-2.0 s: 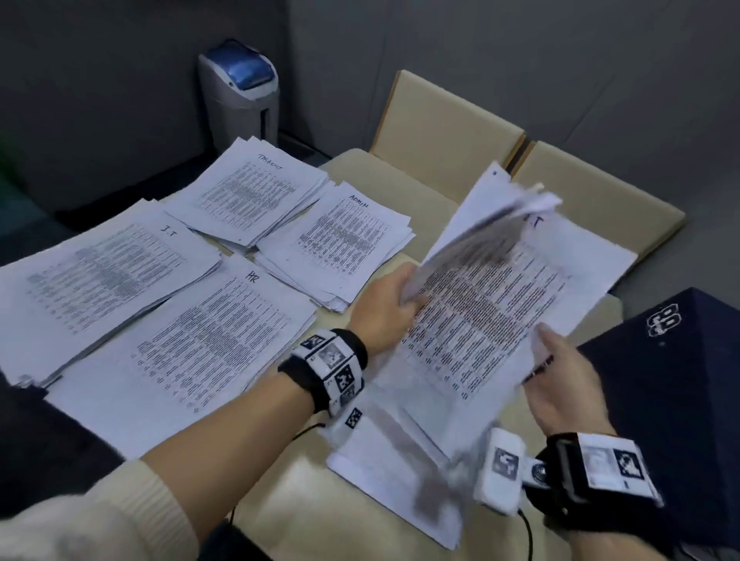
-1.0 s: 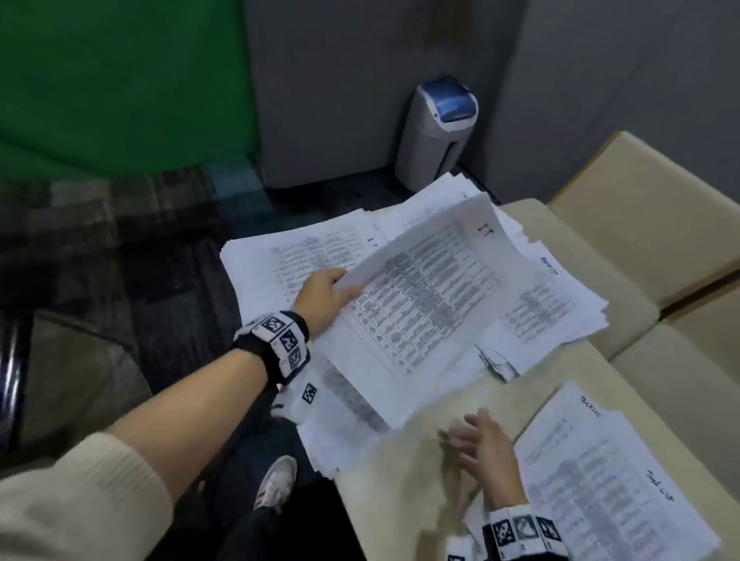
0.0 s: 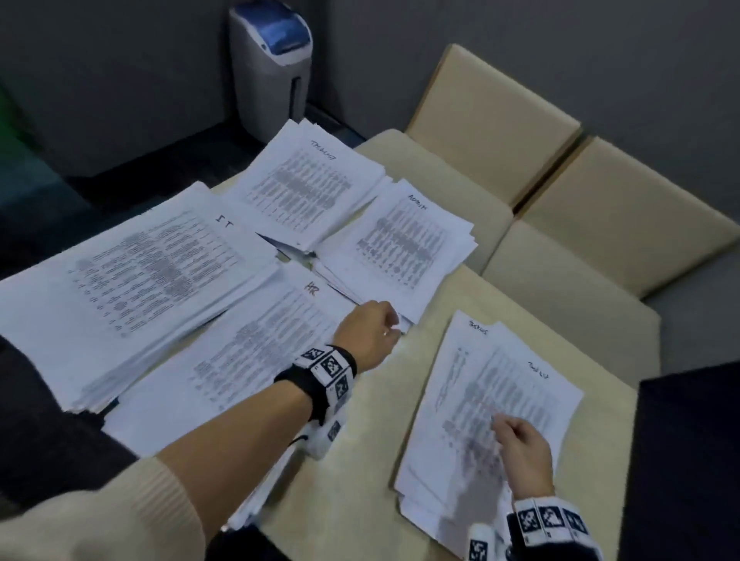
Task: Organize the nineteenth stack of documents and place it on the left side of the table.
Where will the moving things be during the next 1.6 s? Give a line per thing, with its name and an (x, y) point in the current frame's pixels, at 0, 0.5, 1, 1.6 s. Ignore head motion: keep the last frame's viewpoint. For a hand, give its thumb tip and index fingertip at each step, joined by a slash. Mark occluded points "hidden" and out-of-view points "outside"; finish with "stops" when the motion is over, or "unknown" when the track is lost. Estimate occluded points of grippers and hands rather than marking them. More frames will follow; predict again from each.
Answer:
stack of printed sheets labeled Task List: (491, 422) (513, 435) (545, 455) (541, 478)
left hand: (401, 331)/(395, 325) (455, 387)/(446, 390) (485, 399)/(492, 394) (459, 403)/(447, 404)
right hand: (497, 422)/(496, 425) (550, 448)/(563, 460) (580, 481)/(576, 468) (585, 505)/(578, 486)

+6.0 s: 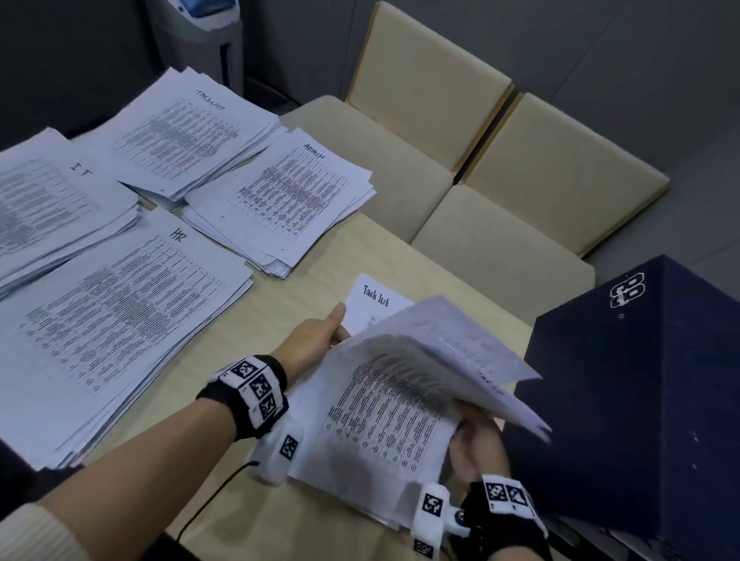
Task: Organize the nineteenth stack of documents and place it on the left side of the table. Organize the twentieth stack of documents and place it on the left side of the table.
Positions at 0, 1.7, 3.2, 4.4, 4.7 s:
stack of printed sheets labeled Task List: (399, 399) (405, 375) (187, 126) (198, 132) (198, 132)
stack of printed sheets labeled IT: hidden (359, 319) (359, 319) (359, 319) (353, 365)
left hand: (345, 306)/(345, 348) (371, 329)/(363, 327) (108, 177)/(106, 169) (298, 235)/(295, 222) (323, 339)/(313, 334)
right hand: (448, 401)/(443, 393) (458, 368)/(453, 362) (258, 351)/(269, 361) (320, 339)/(318, 343) (395, 374)/(434, 397)

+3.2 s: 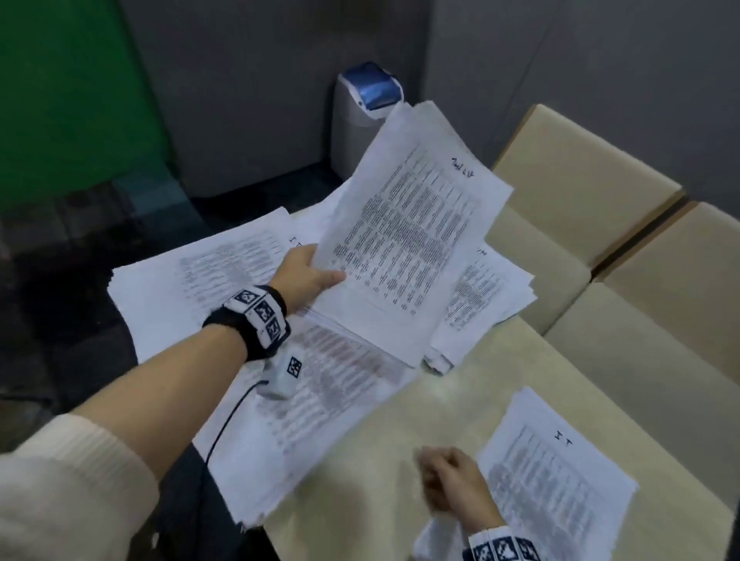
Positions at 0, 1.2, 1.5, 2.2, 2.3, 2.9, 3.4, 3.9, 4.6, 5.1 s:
stack of printed sheets labeled Task List: (405, 231) (382, 219) stops
stack of printed sheets labeled IT: (543, 492) (543, 492) (540, 517) outside outside outside outside outside outside outside
stack of printed sheets labeled ADMIN: hidden hidden hidden hidden hidden hidden hidden hidden (556, 421) (531, 411)
left hand: (345, 271)/(341, 262) (480, 343)/(475, 328) (481, 456)/(469, 444) (483, 451)/(466, 446) (492, 467)/(474, 456) (506, 457)/(492, 467) (479, 465)/(457, 438) (482, 446)/(465, 455) (532, 469)/(506, 456) (530, 464)/(514, 434)
right hand: (419, 451)/(426, 464) (485, 459)/(482, 462) (564, 528)/outside outside outside outside outside outside outside outside

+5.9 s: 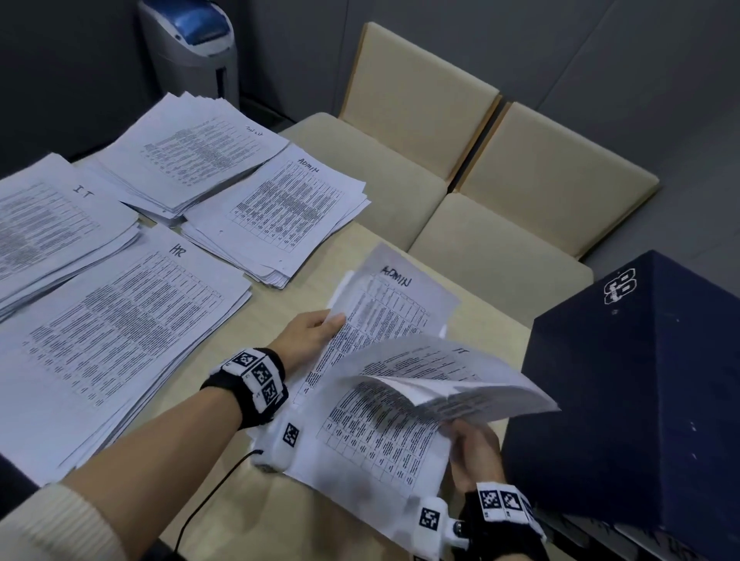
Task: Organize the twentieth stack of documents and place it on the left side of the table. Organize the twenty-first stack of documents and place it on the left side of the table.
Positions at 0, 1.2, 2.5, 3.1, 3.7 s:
stack of printed sheets labeled IT: (399, 411) (392, 286) (29, 249) (2, 246) (2, 246)
stack of printed sheets labeled ADMIN: (382, 318) (348, 374) (348, 374) (348, 374) (360, 383)
left hand: (348, 312)/(343, 335) (343, 269)/(321, 256) outside (272, 300)/(268, 293) (316, 341)/(301, 342)
right hand: (443, 432)/(446, 417) (409, 328)/(411, 332) (202, 388)/(221, 392) (381, 372)/(387, 378) (410, 396)/(422, 393)

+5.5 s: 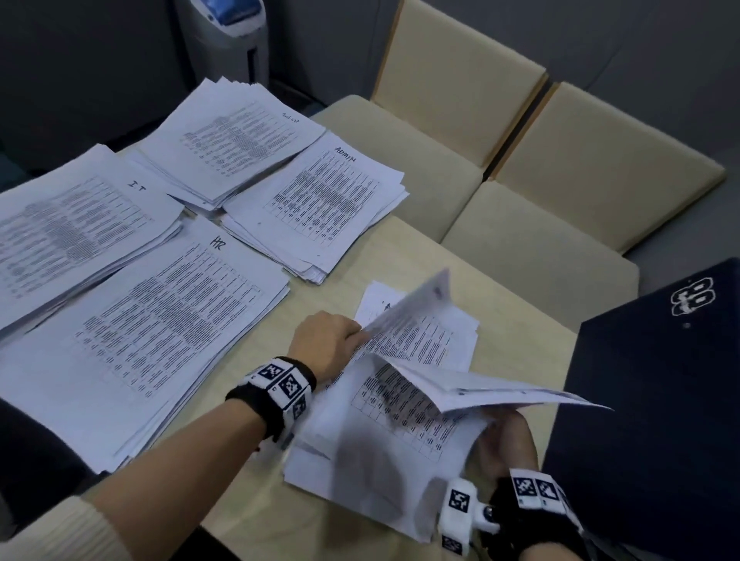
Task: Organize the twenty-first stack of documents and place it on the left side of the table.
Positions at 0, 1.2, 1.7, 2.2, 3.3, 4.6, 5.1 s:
stack of printed sheets labeled ADMIN: (407, 393) (402, 410) (400, 412) (413, 396) (429, 400) (422, 407) (430, 410)
left hand: (372, 329)/(346, 348) (351, 354)/(333, 351) (336, 330)/(335, 337) (377, 339)/(371, 347) (366, 372)/(386, 364) (370, 336)/(358, 348) (355, 352)/(338, 347)

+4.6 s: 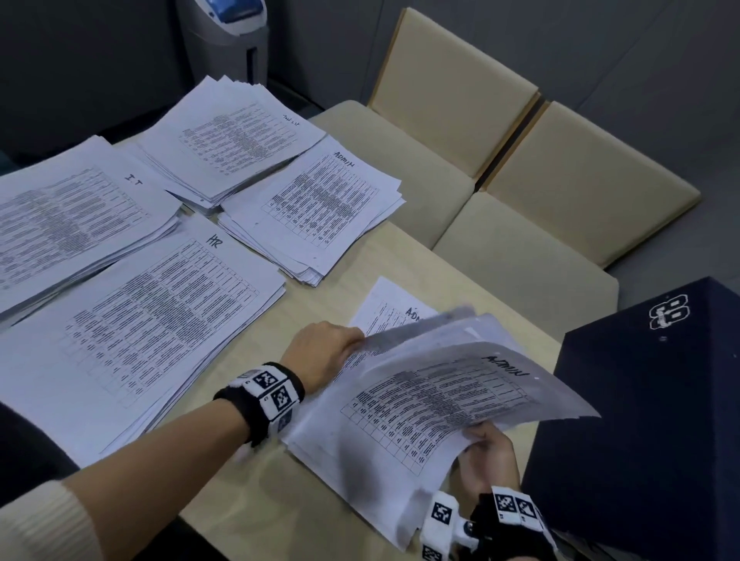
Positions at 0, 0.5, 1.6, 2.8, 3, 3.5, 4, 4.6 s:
stack of printed sheets labeled ADMIN: (414, 411) (420, 414) (415, 390) (405, 409) (406, 408) (403, 403) (385, 395) (417, 396)
left hand: (365, 339)/(352, 351) (348, 355)/(332, 349) (366, 307)/(333, 327) (349, 346)/(328, 330) (349, 322)/(328, 335) (379, 319)/(353, 333) (358, 334)/(354, 327) (404, 322)/(400, 301)
right hand: (461, 436)/(470, 425) (473, 431)/(483, 431) (457, 420)/(474, 423) (462, 411)/(467, 415) (460, 420)/(464, 408) (457, 413)/(468, 411) (437, 411)/(444, 398) (468, 418)/(484, 422)

